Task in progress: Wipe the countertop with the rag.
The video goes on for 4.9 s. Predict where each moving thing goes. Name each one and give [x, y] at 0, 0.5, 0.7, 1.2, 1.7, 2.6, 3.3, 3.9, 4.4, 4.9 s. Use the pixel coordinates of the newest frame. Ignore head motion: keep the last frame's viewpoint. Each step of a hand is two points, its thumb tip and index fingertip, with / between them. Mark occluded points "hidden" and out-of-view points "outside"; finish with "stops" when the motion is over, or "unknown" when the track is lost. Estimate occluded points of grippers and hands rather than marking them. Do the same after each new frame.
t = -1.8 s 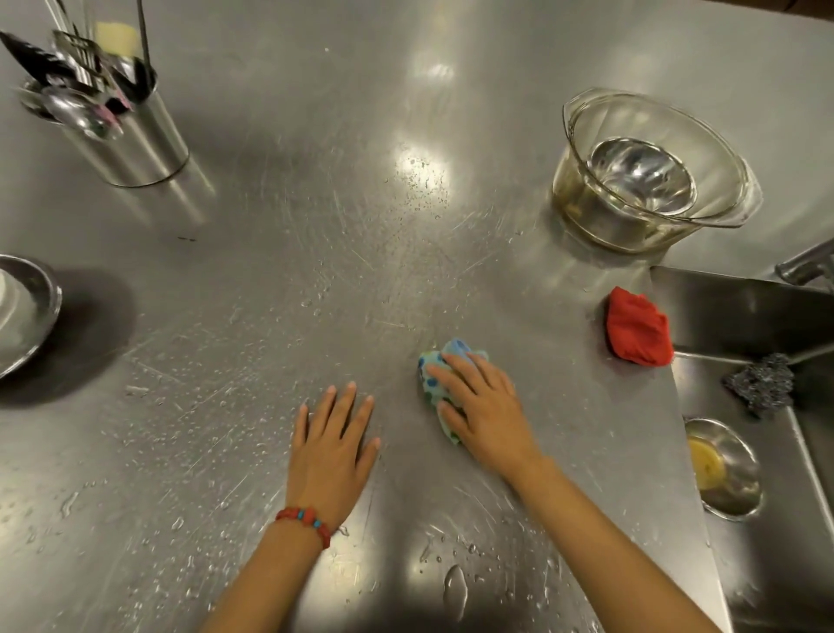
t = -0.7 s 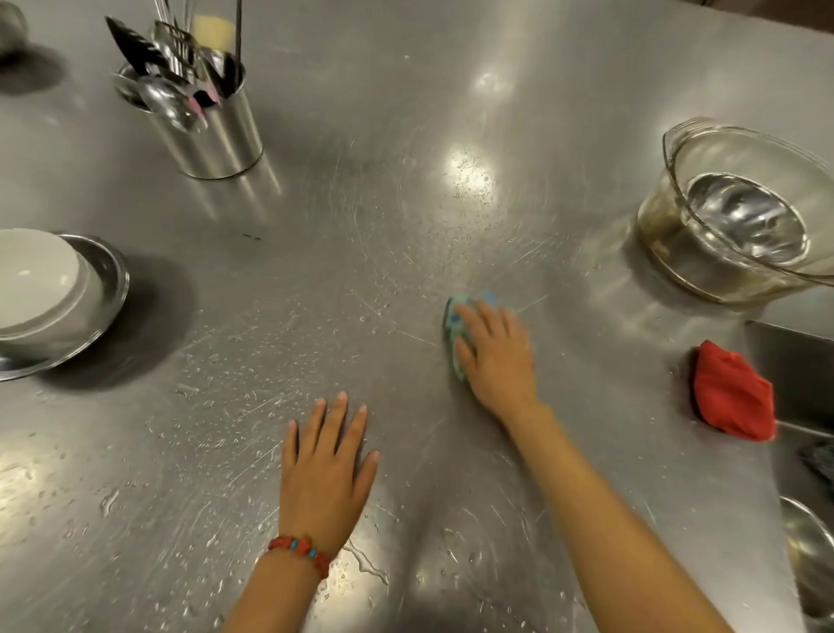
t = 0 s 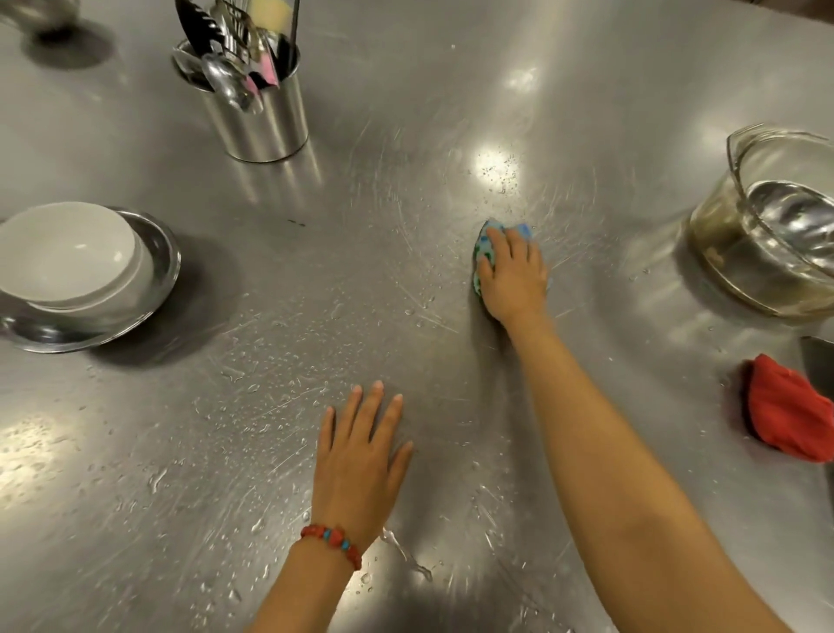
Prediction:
blue polka-dot rag: [498, 251] [452, 241] [407, 322] [367, 314] [335, 288] [254, 245] [208, 398] [195, 476] [133, 429] [81, 414]
left hand: [408, 420]/[390, 428] [331, 398]/[317, 405] [331, 414]/[317, 405] [269, 413]/[259, 395] [247, 423]/[240, 408] [142, 431]/[155, 428] [107, 509]/[119, 481] [114, 516]/[103, 467] outside outside
right hand: [482, 258]/[491, 231] [439, 245]/[446, 220] [392, 343]/[396, 311] [354, 333]/[353, 299] [318, 305]/[319, 273] [236, 259]/[236, 230] [188, 434]/[187, 392] [169, 524]/[173, 472] [96, 463]/[111, 415] [39, 441]/[60, 393]

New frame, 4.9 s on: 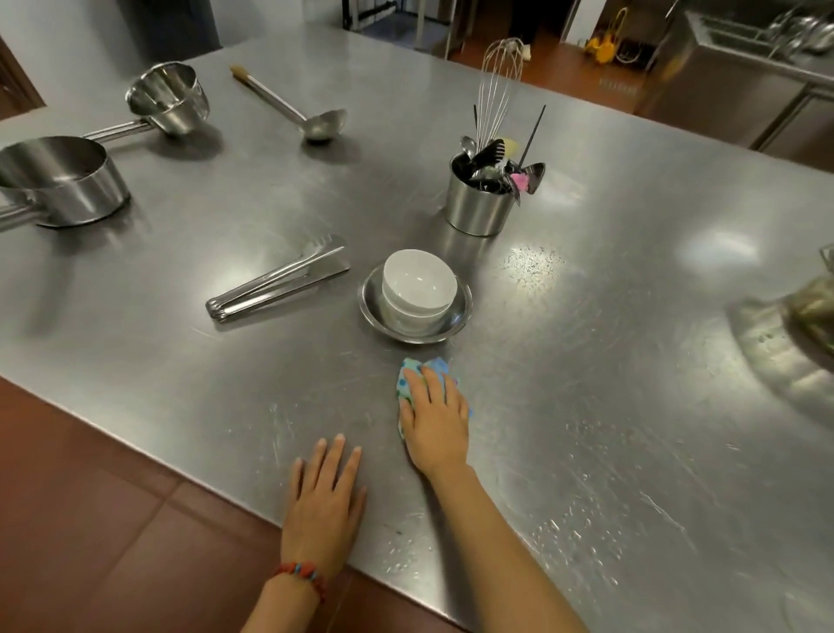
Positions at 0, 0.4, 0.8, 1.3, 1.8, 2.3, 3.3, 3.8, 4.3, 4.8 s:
blue polka-dot rag: [426, 386] [442, 470] [467, 524] [542, 593] [599, 540] [572, 508] [581, 420] [597, 433] [757, 498] outside
left hand: [359, 465]/[352, 483] [362, 484]/[352, 501] [393, 518]/[378, 531] [427, 560]/[414, 539] [477, 542]/[455, 549] [501, 531]/[487, 510] [546, 477]/[516, 480] [562, 480]/[535, 473] [641, 509]/[613, 494] [677, 536]/[649, 516]
right hand: [403, 401]/[406, 372] [423, 496]/[425, 457] [443, 551]/[446, 506] [520, 625]/[516, 575] [576, 556]/[580, 522] [558, 528]/[551, 495] [579, 444]/[563, 420] [592, 461]/[578, 435] [729, 503]/[734, 475] [822, 593]/outside

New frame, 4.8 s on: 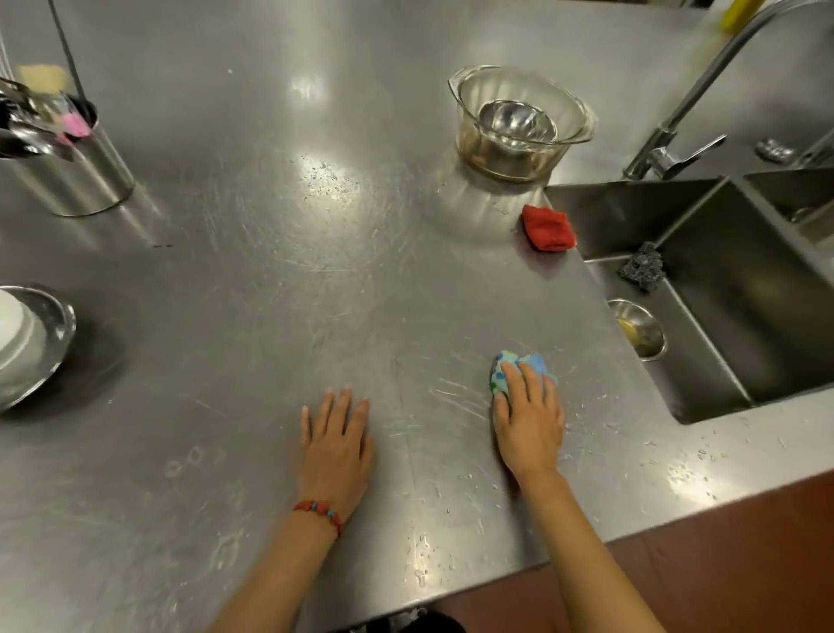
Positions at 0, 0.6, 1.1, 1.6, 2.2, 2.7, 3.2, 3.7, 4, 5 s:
blue polka-dot rag: [519, 378] [499, 473] [589, 466] [629, 406] [582, 357] [543, 304] [521, 264] [488, 229] [470, 195] [479, 253]
left hand: [368, 434]/[362, 421] [402, 445]/[399, 415] [443, 452]/[443, 416] [490, 419]/[489, 385] [510, 394]/[492, 382] [488, 370]/[466, 362] [480, 366]/[460, 360] [445, 329]/[427, 324] [444, 310]/[425, 323] [422, 330]/[409, 307]
right hand: [501, 394]/[507, 364] [476, 496]/[476, 460] [554, 475]/[560, 442] [588, 423]/[588, 396] [542, 395]/[528, 372] [505, 345]/[493, 322] [486, 299]/[473, 279] [461, 263]/[453, 243] [449, 213]/[445, 194] [461, 262]/[466, 238]

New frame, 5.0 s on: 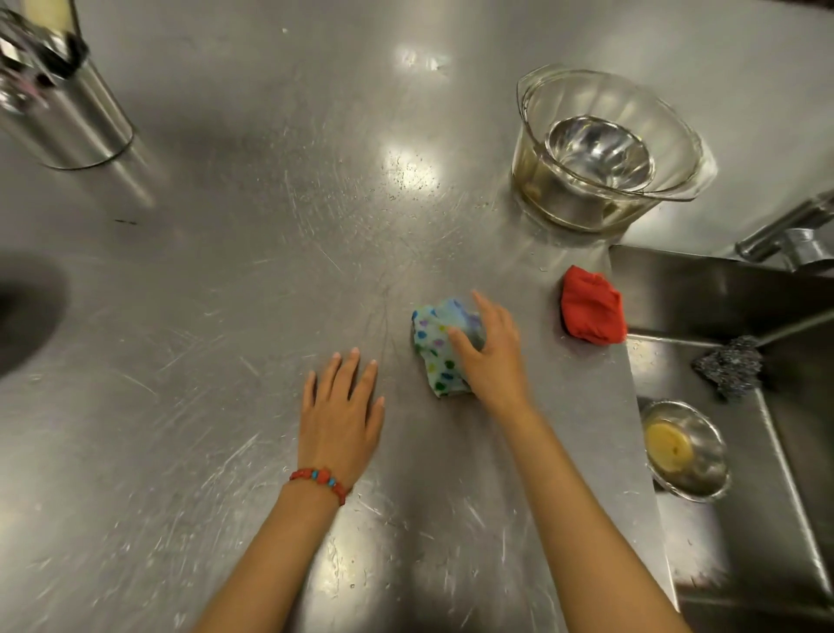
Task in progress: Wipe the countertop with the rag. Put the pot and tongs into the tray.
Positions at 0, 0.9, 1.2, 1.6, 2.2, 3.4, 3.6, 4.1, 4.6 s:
blue polka-dot rag: [448, 345] [615, 447] [628, 458] [592, 514] hidden hidden hidden hidden hidden
left hand: [374, 402]/[367, 368] [395, 466]/[389, 426] [374, 481]/[368, 437] [141, 575]/[158, 535] outside outside outside outside outside
right hand: [448, 330]/[469, 297] [611, 424]/[612, 438] [554, 448]/[579, 426] [229, 538]/[250, 478] outside outside outside outside outside

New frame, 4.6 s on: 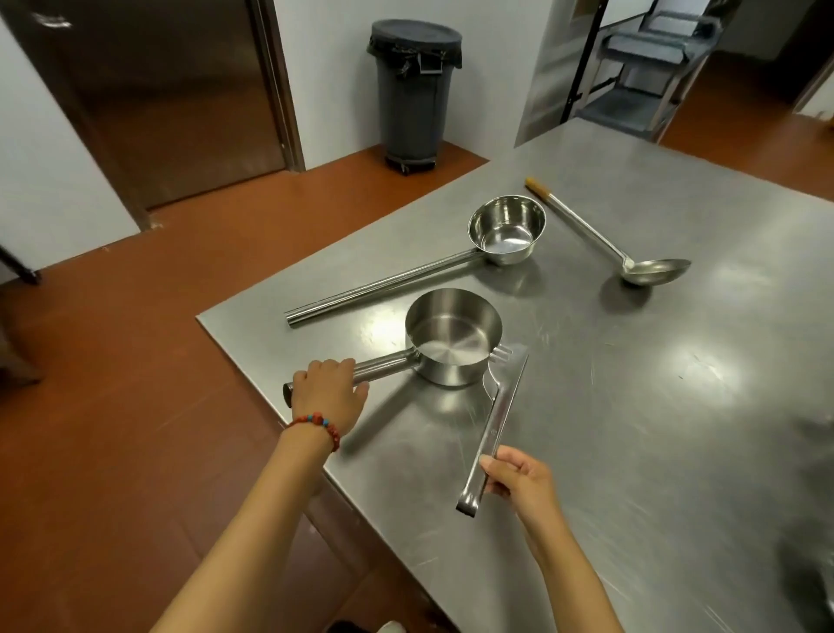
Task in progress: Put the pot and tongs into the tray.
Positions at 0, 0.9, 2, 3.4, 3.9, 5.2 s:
steel tongs: [494, 427] [497, 420] [85, 315] outside outside outside
steel saucepan: [451, 338] [435, 333] [18, 258] outside outside outside
left hand: [363, 375]/[351, 362] [413, 425]/[414, 436] outside outside outside outside
right hand: [480, 461]/[476, 463] [484, 455]/[479, 457] [77, 346]/[63, 347] outside outside outside

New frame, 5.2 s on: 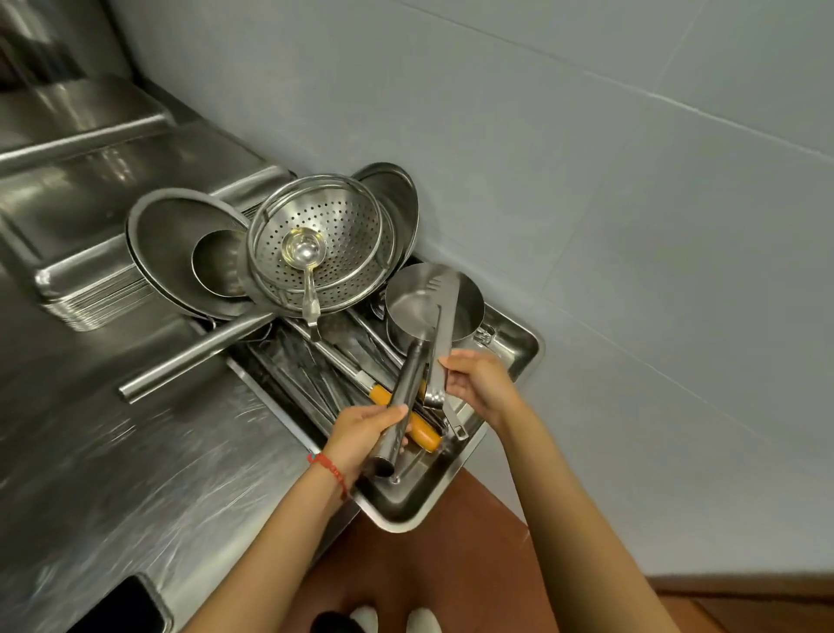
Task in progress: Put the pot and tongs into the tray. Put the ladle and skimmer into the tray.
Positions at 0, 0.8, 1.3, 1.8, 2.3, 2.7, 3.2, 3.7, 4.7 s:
steel tongs: [442, 339] [452, 317] [452, 317] [452, 317] hidden hidden hidden hidden hidden
left hand: [407, 409]/[413, 419] [389, 391]/[392, 385] [310, 495]/[280, 464] outside unknown
right hand: [437, 363]/[430, 360] [472, 342]/[475, 331] [439, 402]/[437, 374] outside unknown

